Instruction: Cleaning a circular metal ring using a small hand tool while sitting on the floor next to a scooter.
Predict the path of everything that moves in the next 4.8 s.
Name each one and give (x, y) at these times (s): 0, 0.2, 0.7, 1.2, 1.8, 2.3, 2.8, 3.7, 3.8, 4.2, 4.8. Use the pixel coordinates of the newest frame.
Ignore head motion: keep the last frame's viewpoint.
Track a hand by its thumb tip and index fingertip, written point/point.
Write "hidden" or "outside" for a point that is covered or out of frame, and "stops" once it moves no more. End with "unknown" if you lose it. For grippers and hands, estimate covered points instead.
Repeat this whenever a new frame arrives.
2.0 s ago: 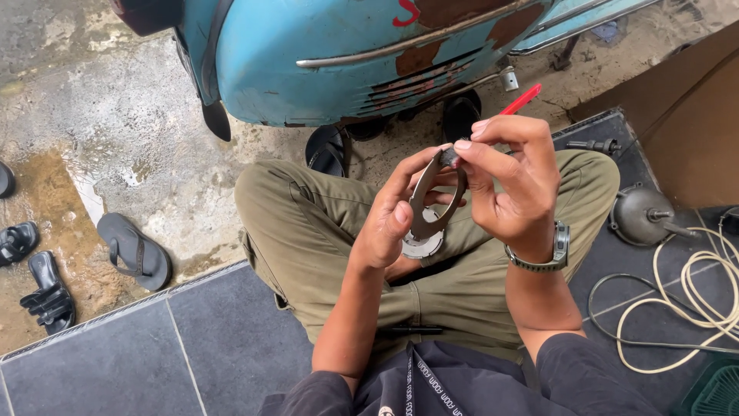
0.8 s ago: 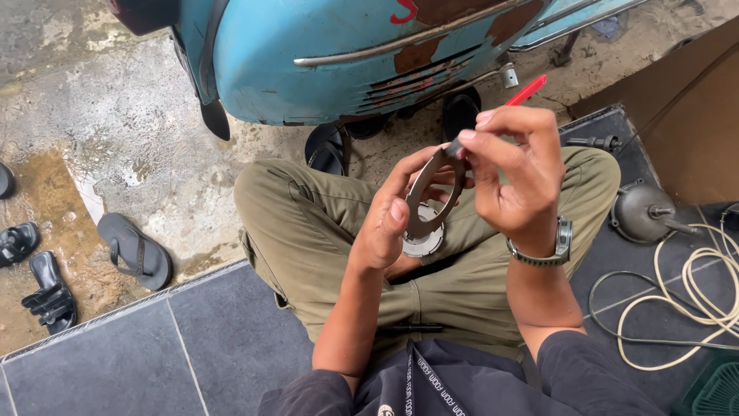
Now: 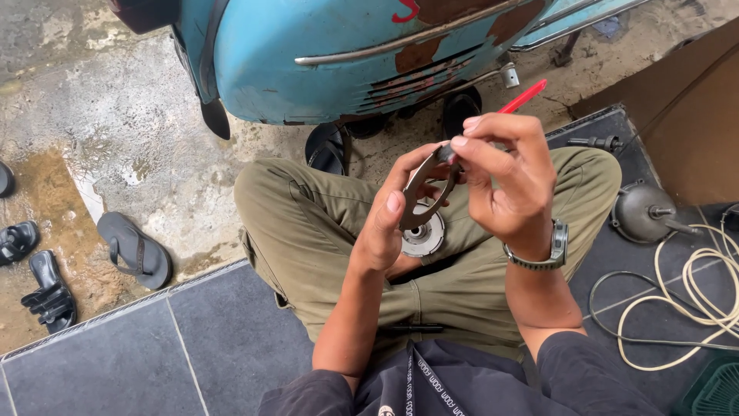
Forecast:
left hand: (397, 196)/(439, 143) (393, 194)/(439, 146) (390, 192)/(439, 148) (379, 189)/(438, 147) (382, 194)/(437, 149) stops

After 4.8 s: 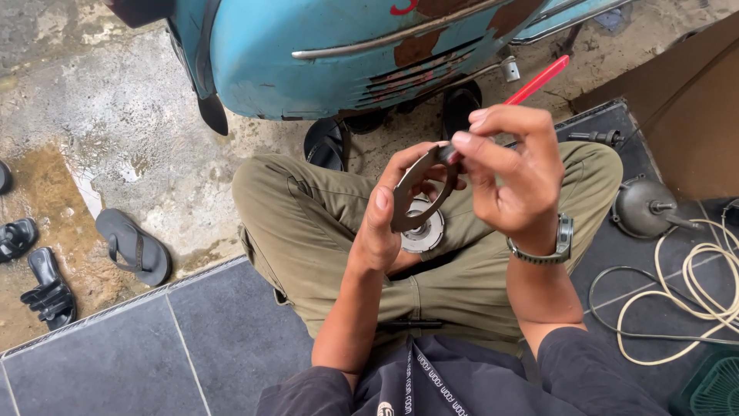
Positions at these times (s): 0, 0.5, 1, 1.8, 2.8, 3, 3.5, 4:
right hand: (464, 147)/(452, 134) (455, 161)/(443, 148) (452, 165)/(443, 154) (466, 156)/(456, 141) (453, 164)/(445, 156) (465, 151)/(453, 144) (469, 149)/(454, 141) (447, 164)/(440, 158)

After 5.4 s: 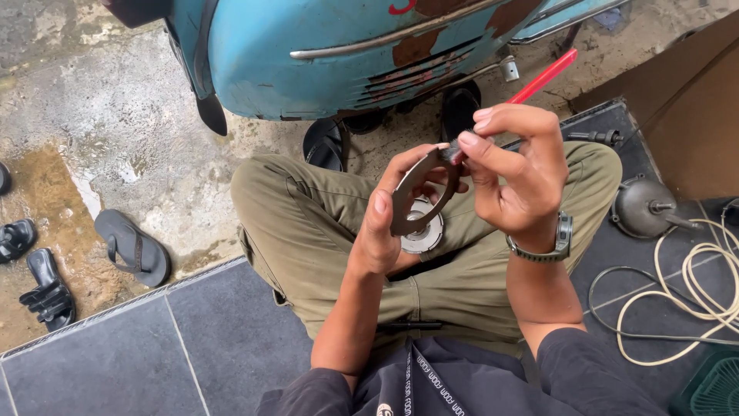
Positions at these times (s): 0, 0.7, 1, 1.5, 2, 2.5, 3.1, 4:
flat metal clutch ring: (425, 191) (430, 190) (432, 188) (431, 190) (432, 190) (433, 183) (435, 181) (436, 176)
red toothbrush: (510, 104) (511, 111) (515, 105) (501, 114) (508, 113) (504, 120) (490, 141) (467, 160)
left hand: (381, 196)/(439, 142) (390, 193)/(444, 151) (393, 189)/(446, 147) (393, 189)/(445, 146) (393, 188)/(447, 145) (393, 185)/(443, 140) (407, 185)/(444, 137) (412, 185)/(443, 134)
right hand: (467, 146)/(457, 136) (463, 152)/(451, 145) (467, 147)/(452, 142) (447, 167)/(435, 158) (459, 155)/(443, 148) (465, 141)/(449, 134) (454, 143)/(448, 134) (435, 172)/(432, 157)

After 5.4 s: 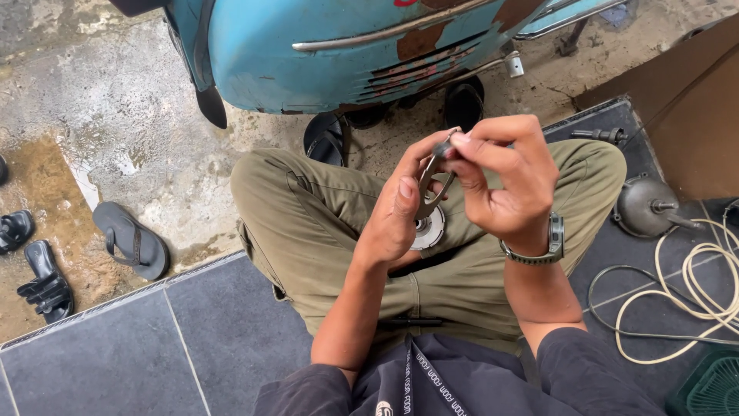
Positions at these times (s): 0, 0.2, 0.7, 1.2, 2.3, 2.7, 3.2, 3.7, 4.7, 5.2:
flat metal clutch ring: (438, 173) (439, 173) (437, 174) (435, 176) (435, 175) (434, 165) (418, 147) (409, 147) (395, 153) (393, 151)
red toothbrush: (476, 146) (467, 162) (477, 147) (474, 156) (470, 160) (464, 166) (458, 171) (453, 171) (454, 161) (455, 158)
left hand: (406, 183)/(450, 133) (410, 181)/(455, 129) (403, 177)/(453, 134) (407, 172)/(450, 134) (414, 173)/(448, 130) (411, 177)/(439, 120) (417, 191)/(397, 98) (426, 206)/(380, 99) (418, 215)/(353, 109) (422, 212)/(347, 109)
right hand: (448, 157)/(450, 135) (436, 172)/(433, 155) (448, 159)/(450, 139) (440, 166)/(437, 151) (440, 165)/(438, 153) (436, 176)/(435, 161) (430, 177)/(428, 169) (427, 183)/(423, 170) (429, 177)/(425, 168) (432, 171)/(425, 165)

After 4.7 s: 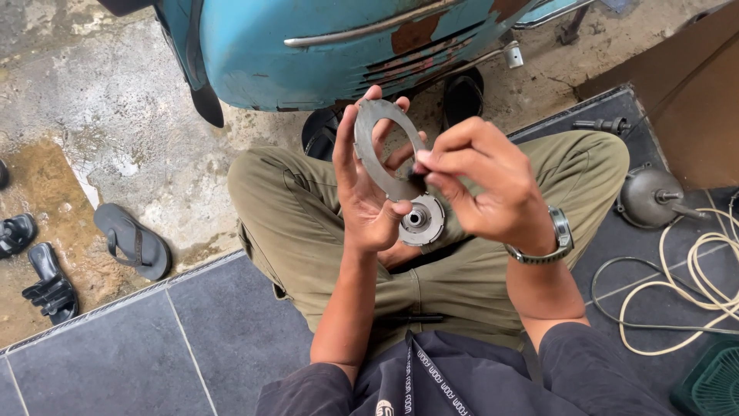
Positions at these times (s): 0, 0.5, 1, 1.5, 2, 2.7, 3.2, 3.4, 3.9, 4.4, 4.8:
flat metal clutch ring: (390, 149) (388, 148) (380, 153) (376, 152) (375, 157) (374, 154) (375, 158) (379, 158) stops
red toothbrush: (450, 157) (451, 154) (449, 149) (442, 149) (454, 143) (453, 146) (463, 138) (454, 152) (468, 136) (458, 148) (459, 143)
left hand: (414, 212)/(347, 105) (419, 209)/(342, 106) (411, 215)/(329, 113) (401, 217)/(324, 110) (394, 227)/(324, 110) (378, 223)/(327, 104) (370, 229)/(331, 104) (380, 230)/(335, 105) (373, 226)/(334, 102) (371, 225)/(335, 102) (384, 234)/(340, 103)
right hand: (425, 173)/(422, 165) (428, 168)/(422, 161) (429, 161)/(414, 160) (421, 176)/(407, 174) (428, 156)/(414, 154) (424, 166)/(410, 163) (436, 158)/(419, 156) (426, 179)/(408, 180) (435, 159)/(418, 159) (428, 179)/(411, 180) (433, 165)/(418, 164)

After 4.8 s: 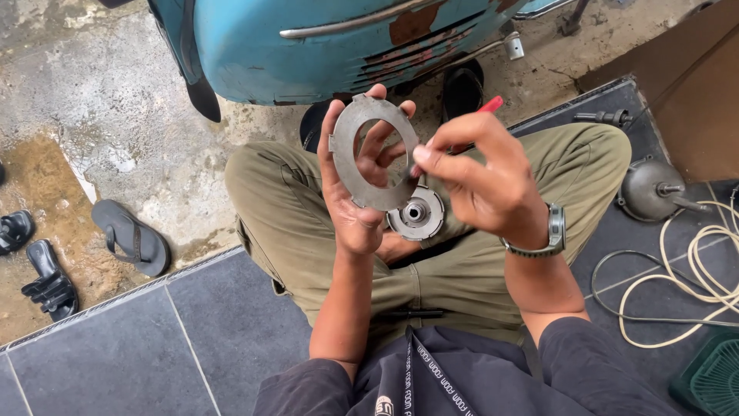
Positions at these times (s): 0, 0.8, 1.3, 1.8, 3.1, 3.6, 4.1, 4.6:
red toothbrush: (454, 138) (455, 140) (460, 128) (455, 141) (464, 120) (457, 128) (464, 121) (459, 119)
left hand: (378, 231)/(333, 99) (352, 220)/(330, 95) (355, 217)/(332, 94) (348, 223)/(333, 95) (348, 228)/(334, 95) (345, 231)/(335, 96) (345, 227)/(337, 97) (343, 224)/(335, 95)
right hand: (428, 160)/(413, 160) (422, 168)/(407, 165) (431, 149)/(417, 143) (422, 169)/(407, 168) (435, 149)/(419, 144) (423, 166)/(412, 161) (432, 157)/(418, 152) (426, 162)/(414, 157)

